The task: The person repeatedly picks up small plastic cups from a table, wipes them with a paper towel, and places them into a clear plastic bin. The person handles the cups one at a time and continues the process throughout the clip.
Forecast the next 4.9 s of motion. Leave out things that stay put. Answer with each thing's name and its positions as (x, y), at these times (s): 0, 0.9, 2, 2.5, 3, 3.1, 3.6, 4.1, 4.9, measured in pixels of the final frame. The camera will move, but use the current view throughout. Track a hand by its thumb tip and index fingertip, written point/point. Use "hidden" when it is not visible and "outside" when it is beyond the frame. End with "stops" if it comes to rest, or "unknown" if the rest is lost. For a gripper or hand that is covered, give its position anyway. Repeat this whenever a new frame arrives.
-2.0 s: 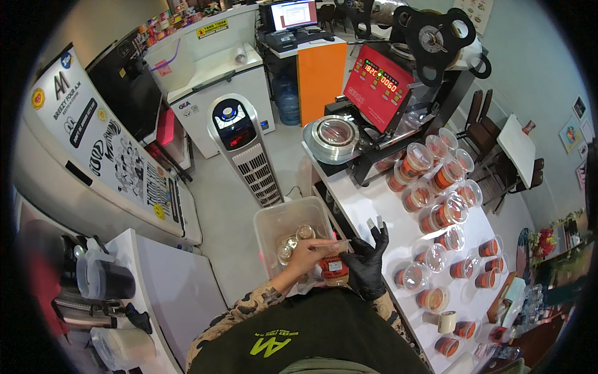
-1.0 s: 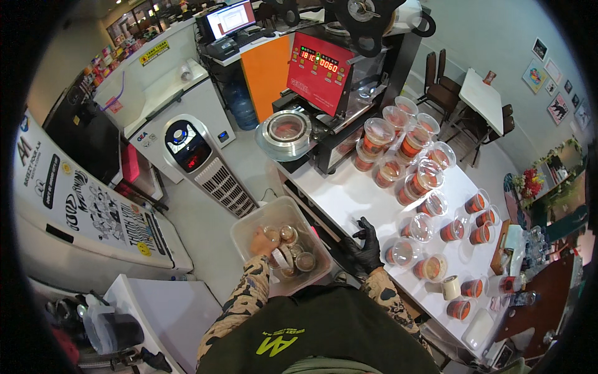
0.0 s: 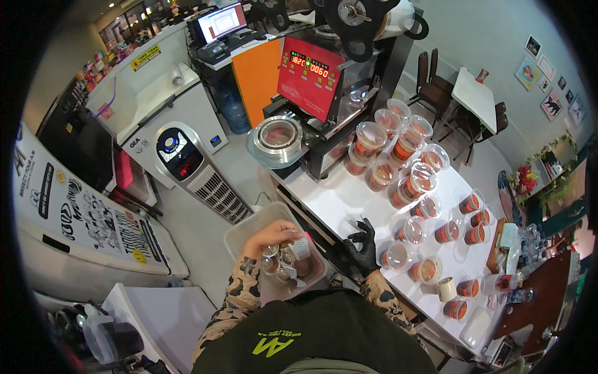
sealed plastic cup with orange label: (418, 180) (418, 180) (404, 194) (368, 243) (356, 244) (353, 244) (358, 242) (359, 247) (346, 258)
white strip of sticker labels: (298, 249) (391, 249) (384, 174) (350, 219) (337, 224) (329, 224) (327, 234) (325, 229) (322, 221)
left hand: (301, 235)/(296, 241) (386, 271)/(389, 233) (409, 208)/(402, 186) (368, 255)/(365, 232) (366, 264)/(359, 231) (360, 260)/(355, 229) (348, 237)/(347, 219) (353, 242)/(344, 224) (347, 266)/(336, 239)
right hand: (345, 242)/(365, 218) (405, 247)/(448, 237) (431, 264)/(460, 256) (415, 253)/(445, 241) (394, 253)/(418, 236) (388, 257)/(410, 238) (355, 268)/(401, 240) (371, 262)/(402, 242) (368, 258)/(390, 232)

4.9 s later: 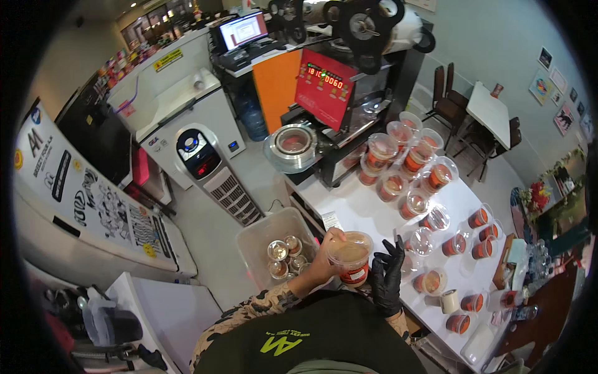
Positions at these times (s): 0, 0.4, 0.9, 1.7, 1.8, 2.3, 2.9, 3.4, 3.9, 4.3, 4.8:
clear plastic bin: (277, 248) (277, 248) (277, 248) (277, 248) (284, 256) (284, 253) (298, 261) (260, 260) (259, 260) (251, 252) (270, 256)
sealed plastic cup with orange label: (351, 258) (304, 232) (296, 250) (295, 262) stops
white strip of sticker labels: (331, 222) (271, 209) (284, 234) (268, 234) (239, 229) (222, 275) hidden hidden hidden hidden hidden
left hand: (351, 267)/(343, 241) (314, 247)/(295, 229) (301, 261)/(293, 238) (284, 243)/(284, 234) (255, 240)/(259, 226) (224, 285)/(223, 280) (285, 284)/(284, 285) (297, 284)/(299, 285) (283, 299)/(286, 302) (280, 270)/(285, 271) (250, 260)/(261, 257)
right hand: (372, 261)/(396, 238) (355, 261)/(372, 234) (364, 264)/(384, 238) (355, 279)/(370, 249) (345, 281)/(354, 251) (317, 268)/(323, 245) (337, 267)/(355, 244) (329, 289)/(348, 259) (329, 275)/(342, 241) (316, 270)/(329, 239) (307, 265)/(318, 244)

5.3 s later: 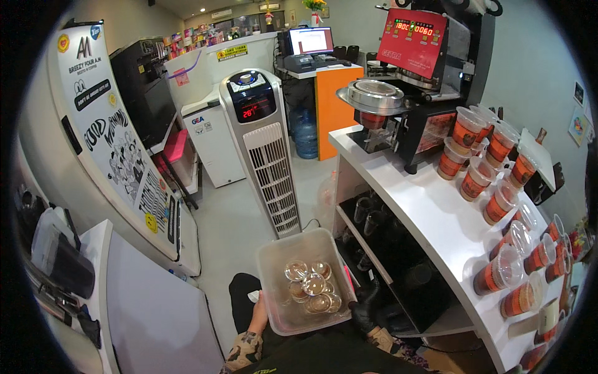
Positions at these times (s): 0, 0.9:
clear plastic bin: (305, 280) (323, 284)
white strip of sticker labels: (254, 296) (276, 284)
left hand: (261, 292)/(273, 292) (293, 285)/(289, 282)
right hand: (351, 308)/(374, 282) (349, 305)/(362, 284)

